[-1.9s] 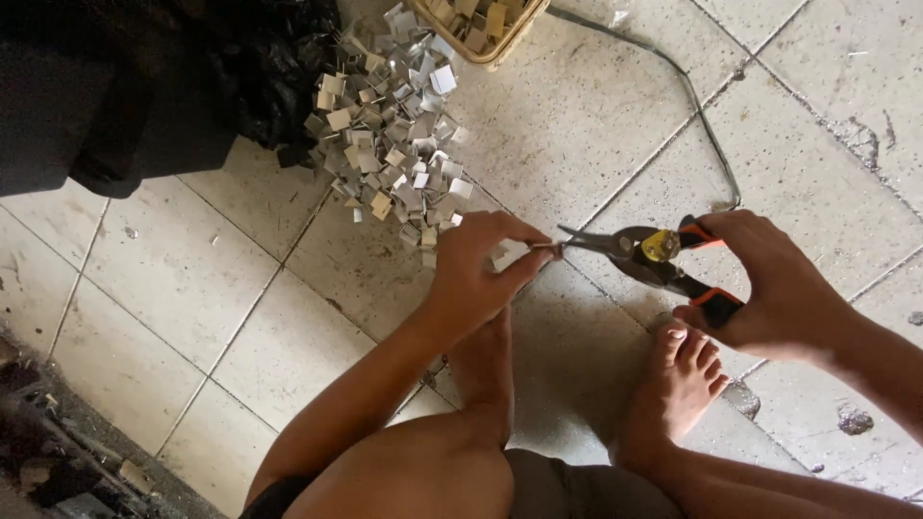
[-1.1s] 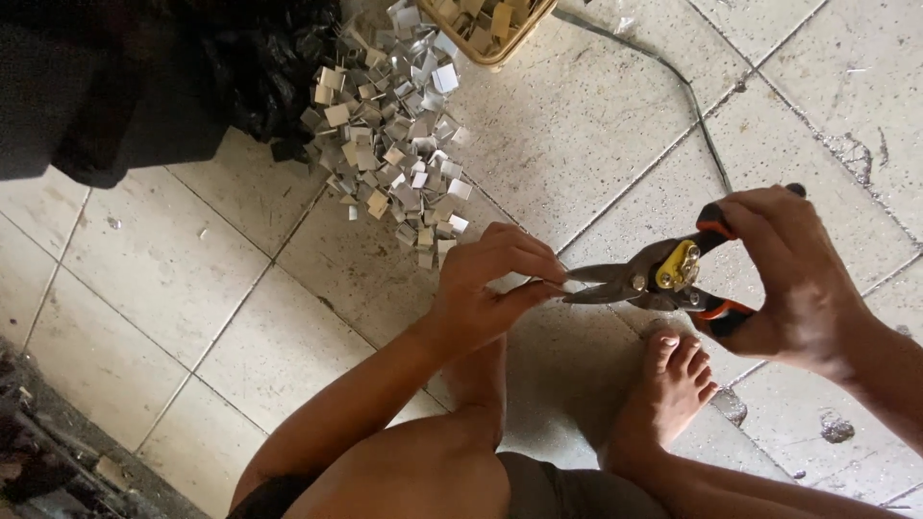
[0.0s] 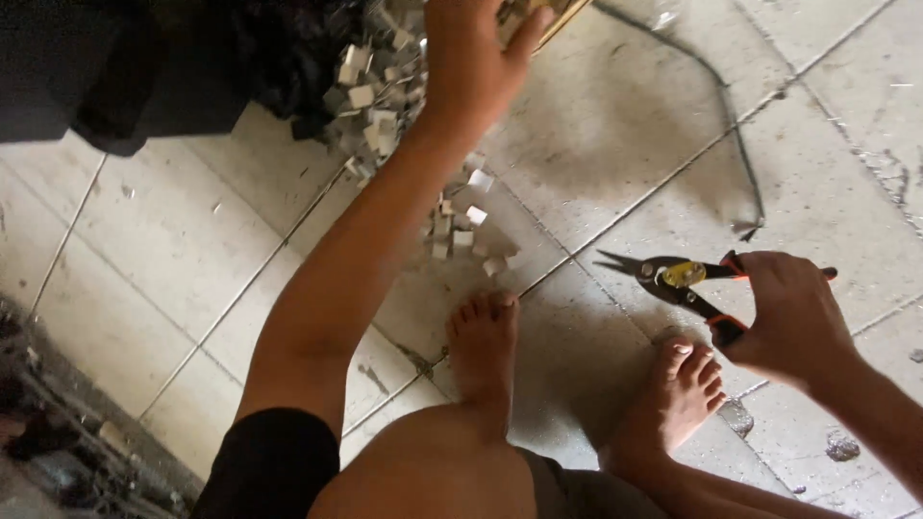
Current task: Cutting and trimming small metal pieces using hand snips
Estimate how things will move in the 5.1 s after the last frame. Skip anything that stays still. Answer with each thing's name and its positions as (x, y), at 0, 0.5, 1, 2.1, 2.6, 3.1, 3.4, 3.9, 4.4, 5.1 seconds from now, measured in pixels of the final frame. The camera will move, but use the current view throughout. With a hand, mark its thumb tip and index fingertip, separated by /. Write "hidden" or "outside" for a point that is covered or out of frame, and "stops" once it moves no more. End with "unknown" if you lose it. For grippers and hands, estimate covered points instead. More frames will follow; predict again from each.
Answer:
orange and black hand snips: (689, 284) (666, 277) (693, 296) stops
left hand: (550, 19)/outside (498, 203)/(495, 197) (665, 389)/(663, 331) (685, 348)/(692, 339) (676, 329)/(608, 345) (719, 456)/(621, 395) (691, 406)/(623, 389) (682, 411)/(621, 378) (681, 434)/(617, 376) (653, 375)/(601, 360)
right hand: (724, 329)/(734, 266) (675, 338)/(718, 243) (645, 344)/(737, 228) (667, 344)/(658, 262) (705, 387)/(685, 325) (682, 489)/(696, 486) (684, 492)/(695, 494) (673, 489)/(679, 494) (692, 465)/(692, 491) (696, 429)/(660, 424)

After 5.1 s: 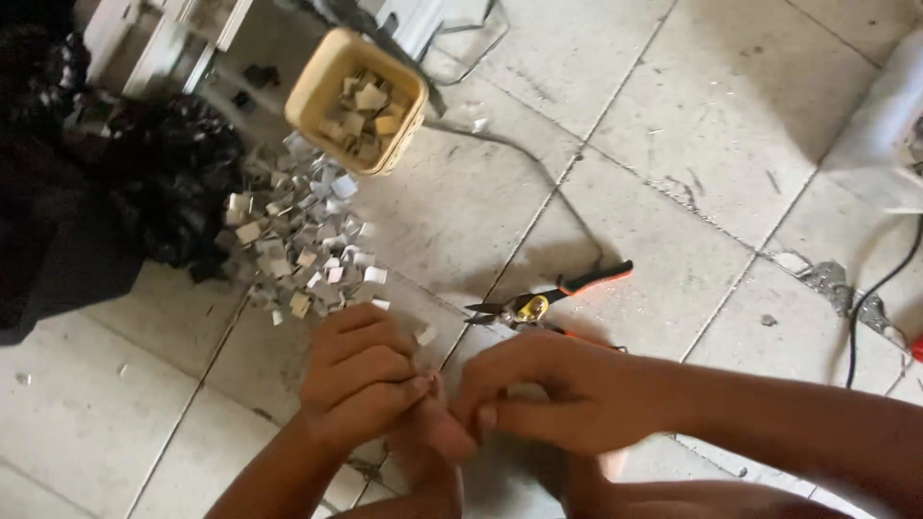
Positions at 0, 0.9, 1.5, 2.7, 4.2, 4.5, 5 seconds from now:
orange and black hand snips: (538, 311) (568, 304) (584, 324) (597, 314) (557, 307) (558, 308) (569, 302)
small metal piece: hidden hidden hidden hidden (439, 315) (439, 323) (437, 337)
left hand: (460, 384)/(421, 387) (377, 303)/(365, 286) (377, 280)/(371, 268) (377, 278)/(377, 274) (438, 324)/(430, 312) (437, 332)/(427, 321) (440, 345)/(433, 329)
right hand: (496, 413)/(476, 421) (605, 362)/(597, 277) (611, 372)/(597, 336) (631, 353)/(622, 326) (600, 341)/(569, 264) (609, 327)/(568, 251) (599, 289)/(585, 245)

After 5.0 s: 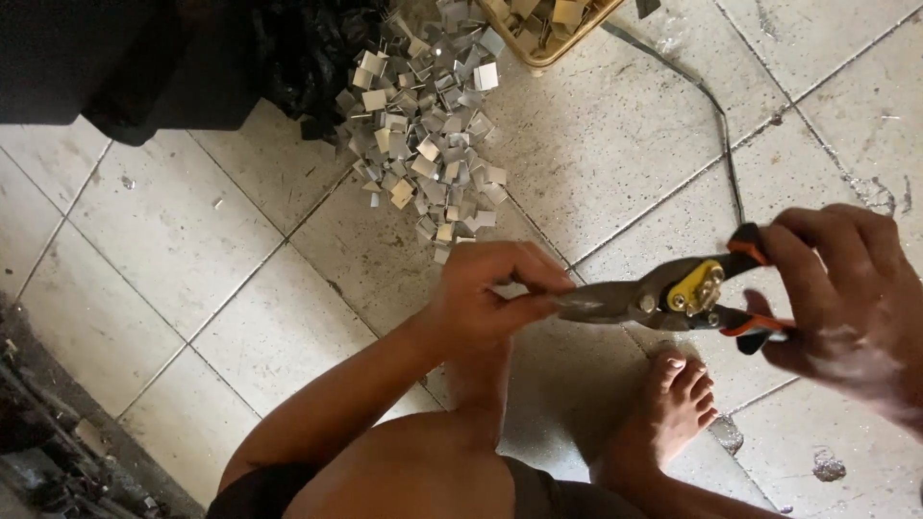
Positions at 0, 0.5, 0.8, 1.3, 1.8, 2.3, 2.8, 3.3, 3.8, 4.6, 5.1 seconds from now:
orange and black hand snips: (698, 297) (704, 300) (709, 278) (712, 337) (722, 336) (755, 300) (768, 319) (753, 300) (705, 318) (698, 316) (711, 325)
small metal piece: (564, 301) (563, 304) (560, 240) hidden hidden hidden hidden hidden hidden hidden hidden
small metal piece: hidden hidden hidden hidden hidden hidden (533, 169) (575, 253) (576, 307) (575, 321) (585, 345)
left hand: (563, 310)/(564, 291) (561, 309)/(555, 294) (558, 241)/(558, 230) (513, 144)/(520, 120) (517, 183)/(521, 179) (518, 183)/(524, 151) (530, 174)/(539, 169) (581, 269)/(573, 250) (578, 315)/(573, 300) (568, 326)/(567, 320) (583, 337)/(576, 337)
right hand: (746, 295)/(761, 240) (759, 328)/(760, 253) (756, 331)/(765, 248) (715, 408)/(705, 335) (728, 415)/(715, 311) (739, 376)/(768, 316) (718, 381)/(725, 320) (711, 363)/(727, 327) (733, 342)/(752, 263) (752, 357)/(755, 256) (737, 315)/(780, 275)

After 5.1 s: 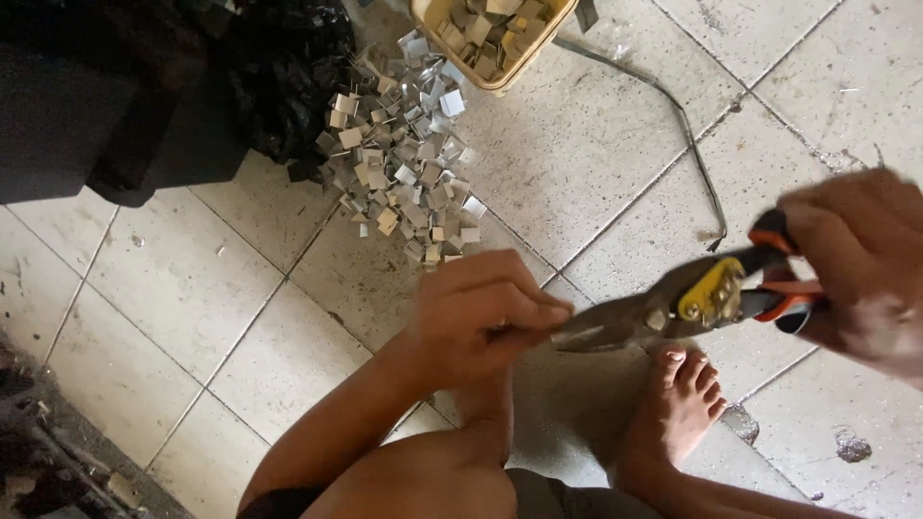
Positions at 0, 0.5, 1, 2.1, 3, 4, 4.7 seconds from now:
orange and black hand snips: (712, 298) (706, 294) (737, 234) (688, 251) (680, 284) (669, 290) (702, 228)
small metal piece: hidden hidden hidden (525, 221) (573, 275) (560, 305) outside
left hand: (563, 322)/(553, 323) (556, 315)/(547, 313) (486, 37)/outside (524, 234)/(530, 208) (567, 281)/(545, 262) (556, 311)/(536, 295) (501, 1)/outside
right hand: (740, 285)/(783, 238) (763, 253)/(787, 217) (781, 298)/(784, 209) (742, 309)/(737, 218) (732, 321)/(729, 219) (732, 287)/(711, 213) (729, 299)/(734, 206)

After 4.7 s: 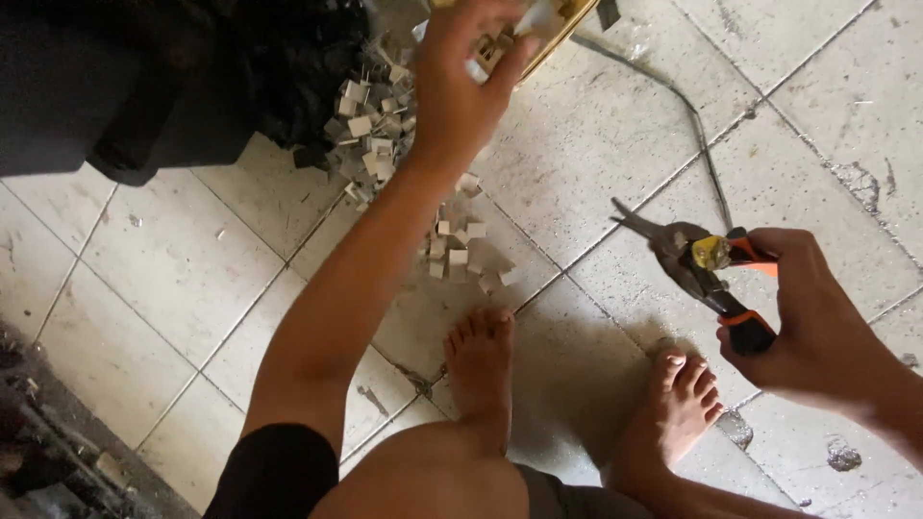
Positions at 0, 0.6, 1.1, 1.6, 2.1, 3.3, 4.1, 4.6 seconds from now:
orange and black hand snips: (710, 265) (670, 286) (678, 286) (682, 291) (688, 293) (684, 295) (711, 231) (704, 238)
small metal piece: hidden hidden (563, 255) (563, 262) (571, 280) (559, 294) (520, 216) (545, 220)
left hand: (528, 51)/(513, 27) (503, 196)/(502, 193) (564, 269)/(561, 246) (564, 270)/(552, 201) (564, 288)/(537, 216) (565, 300)/(538, 233) (527, 226)/(529, 201) (541, 237)/(545, 228)
right hand: (734, 335)/(741, 246) (713, 350)/(717, 255) (721, 343)/(723, 246) (728, 345)/(731, 247) (753, 327)/(756, 240) (726, 308)/(756, 248) (747, 305)/(776, 212) (745, 309)/(767, 218)

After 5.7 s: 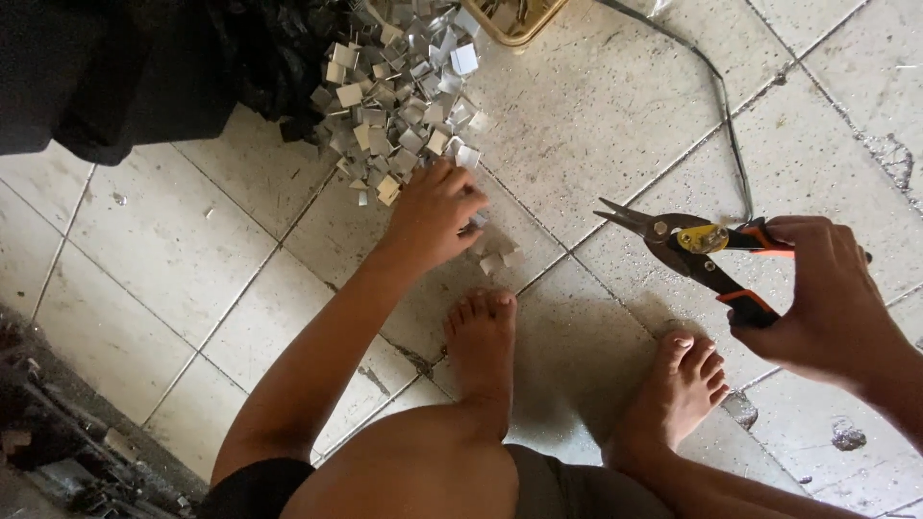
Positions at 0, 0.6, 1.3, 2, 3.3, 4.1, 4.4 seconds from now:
orange and black hand snips: (702, 251) (697, 255) (678, 295) (686, 303) (773, 237) (716, 298) (700, 307)
small metal piece: hidden (481, 221) (571, 246) (585, 277) hidden hidden hidden
pile of small metal pieces: (404, 108) (404, 108) (404, 108) (404, 108) (404, 108) (426, 158) (419, 177)
left hand: (475, 221)/(476, 202) (470, 226)/(481, 214) (565, 258)/(554, 239) (576, 289)/(563, 269) (558, 64)/(549, 45) (522, 194)/(479, 117) (487, 236)/(443, 195)
right hand: (747, 319)/(768, 232) (740, 324)/(762, 239) (703, 363)/(696, 262) (707, 355)/(692, 267) (765, 314)/(786, 223) (742, 370)/(732, 283) (723, 382)/(714, 297)

